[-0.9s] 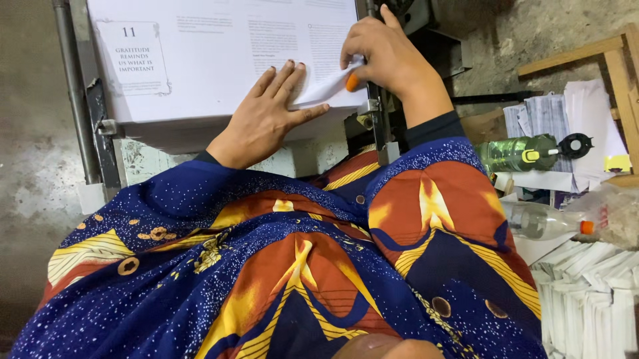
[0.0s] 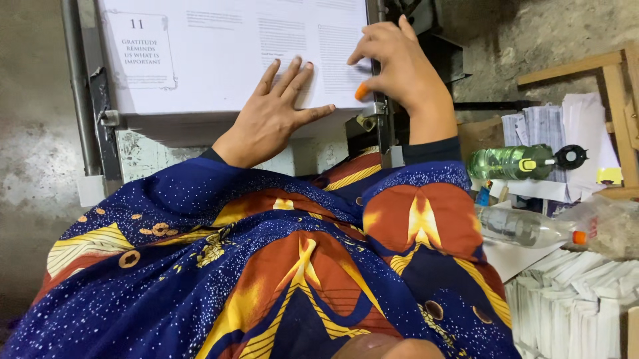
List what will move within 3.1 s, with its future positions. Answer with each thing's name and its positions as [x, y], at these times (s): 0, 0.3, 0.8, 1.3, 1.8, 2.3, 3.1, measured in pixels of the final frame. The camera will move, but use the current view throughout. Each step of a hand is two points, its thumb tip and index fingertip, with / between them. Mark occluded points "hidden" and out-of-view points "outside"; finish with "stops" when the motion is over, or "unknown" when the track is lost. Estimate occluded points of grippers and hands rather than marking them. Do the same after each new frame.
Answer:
right hand: [357, 101]/[351, 67] [356, 107]/[349, 72] [356, 107]/[350, 73] [369, 81]/[355, 71] [354, 91]/[356, 76] [358, 109]/[353, 76] [355, 104]/[354, 74]

